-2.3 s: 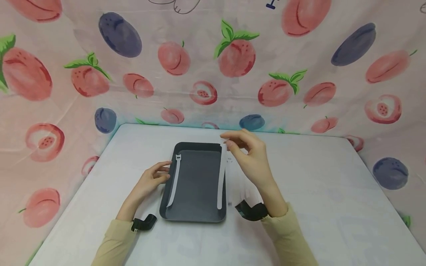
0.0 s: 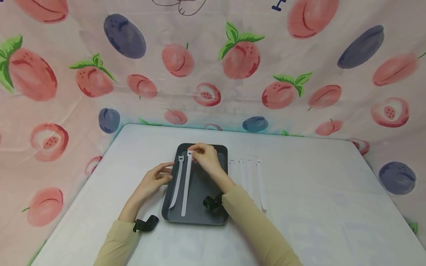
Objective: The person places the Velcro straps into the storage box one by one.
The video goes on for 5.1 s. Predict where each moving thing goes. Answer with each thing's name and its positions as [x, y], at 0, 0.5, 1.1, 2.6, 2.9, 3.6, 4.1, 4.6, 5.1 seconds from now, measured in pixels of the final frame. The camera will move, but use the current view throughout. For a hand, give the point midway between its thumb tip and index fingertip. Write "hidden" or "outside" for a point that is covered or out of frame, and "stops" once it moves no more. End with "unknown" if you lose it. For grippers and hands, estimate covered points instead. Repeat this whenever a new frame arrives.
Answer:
right hand: [191, 151] [192, 152] [191, 153] [191, 155] [191, 155] [191, 154] [193, 152] [196, 155] [198, 158]

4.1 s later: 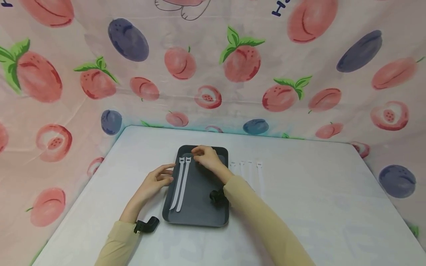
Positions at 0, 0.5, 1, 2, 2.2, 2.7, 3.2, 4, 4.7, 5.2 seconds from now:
right hand: [194, 154] [197, 156] [199, 159] [226, 167] [233, 167] [247, 168] [257, 168] [267, 167] [268, 162] [265, 161]

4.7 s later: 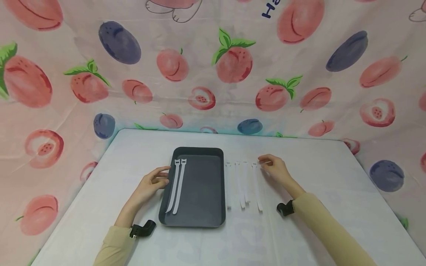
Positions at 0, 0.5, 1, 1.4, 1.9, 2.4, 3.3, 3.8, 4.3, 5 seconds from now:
right hand: [262, 162] [259, 161] [257, 161] [257, 161] [255, 161] [254, 160] [259, 160] [261, 158] [263, 157] [268, 154]

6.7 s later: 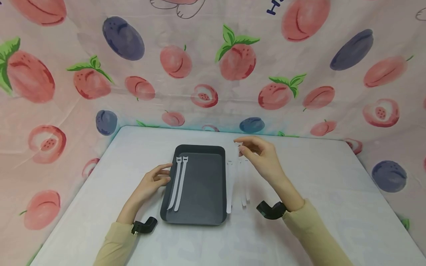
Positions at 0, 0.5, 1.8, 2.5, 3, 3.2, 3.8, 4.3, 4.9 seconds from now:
white Velcro strap: [232, 178] [216, 176] [193, 177] [190, 179] [189, 181] stops
right hand: [238, 144] [223, 142] [201, 145] [196, 151] [194, 155] stops

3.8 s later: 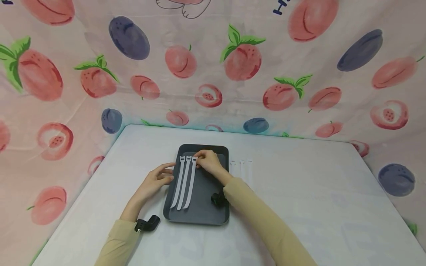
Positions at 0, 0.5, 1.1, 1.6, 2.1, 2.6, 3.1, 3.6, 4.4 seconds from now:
right hand: [196, 158] [196, 159] [198, 158] [200, 157] [202, 158] [205, 160] [212, 165] [223, 164] [243, 165]

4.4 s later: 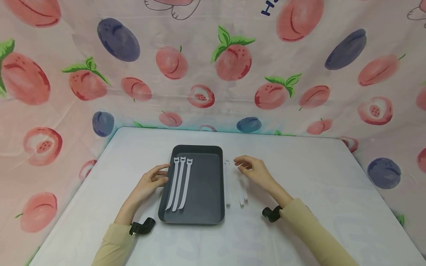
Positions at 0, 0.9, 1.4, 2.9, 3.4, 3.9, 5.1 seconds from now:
white Velcro strap: [245, 185] [245, 185] [245, 185] [239, 181] stops
right hand: [237, 164] [251, 163] [251, 161] [246, 157] [245, 157] [245, 157] [249, 157]

